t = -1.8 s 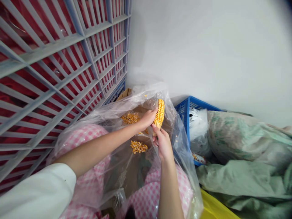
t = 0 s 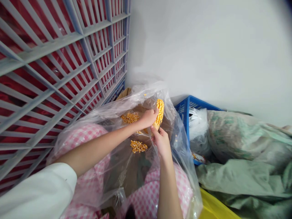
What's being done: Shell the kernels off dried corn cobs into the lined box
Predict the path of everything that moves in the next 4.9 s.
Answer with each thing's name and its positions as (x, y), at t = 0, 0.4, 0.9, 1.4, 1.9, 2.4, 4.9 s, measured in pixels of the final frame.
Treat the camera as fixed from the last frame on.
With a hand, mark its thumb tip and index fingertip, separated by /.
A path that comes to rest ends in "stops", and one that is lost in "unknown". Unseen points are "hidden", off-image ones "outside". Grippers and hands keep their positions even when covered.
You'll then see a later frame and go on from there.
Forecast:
dried yellow corn cob: (159, 115) (157, 114) (157, 114) (158, 114) (159, 116) (160, 116) (172, 118)
left hand: (158, 108)/(157, 117) (156, 105)/(159, 110) (154, 105)/(153, 112) (154, 106)/(154, 113) (154, 110)/(154, 116) (155, 111)/(155, 115) (166, 119)/(163, 113)
right hand: (151, 125)/(152, 132) (150, 125)/(151, 131) (150, 126)/(151, 132) (151, 126)/(152, 132) (151, 127)/(151, 134) (154, 128)/(154, 133) (182, 125)/(167, 116)

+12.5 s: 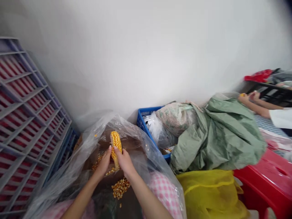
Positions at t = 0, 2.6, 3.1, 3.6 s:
dried yellow corn cob: (116, 148) (108, 154) (109, 157) (109, 157)
left hand: (111, 146)/(118, 148) (104, 143)/(112, 145) (104, 145)/(114, 146) (105, 146)/(117, 150)

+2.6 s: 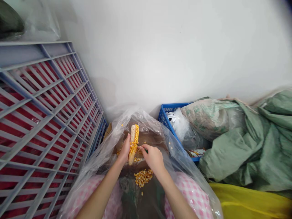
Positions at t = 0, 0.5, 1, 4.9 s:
left hand: (130, 134)/(137, 136) (130, 136)/(139, 137) (130, 136)/(141, 142) unknown

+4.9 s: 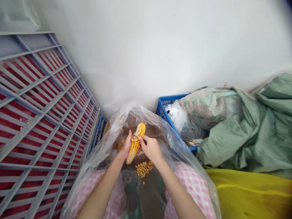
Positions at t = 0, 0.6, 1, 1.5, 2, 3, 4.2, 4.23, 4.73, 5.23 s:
thin metal pick: (137, 136) (142, 135) (142, 135) hidden hidden (144, 135) (143, 134) (143, 134) (142, 134) (139, 133)
right hand: (141, 137)/(141, 143) (144, 136)/(146, 142) (145, 136)/(148, 142) (143, 136)/(145, 143) (146, 134)/(147, 142) (147, 136)/(149, 142) (146, 134)/(147, 141) (146, 134)/(147, 141) (145, 134)/(146, 144) (143, 133)/(143, 143)

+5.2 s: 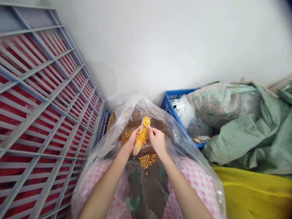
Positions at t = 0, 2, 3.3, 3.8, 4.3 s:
thin metal pick: (146, 127) (141, 129) (137, 131) stops
right hand: (150, 127)/(149, 137) (144, 128)/(144, 138) (140, 130)/(141, 138) stops

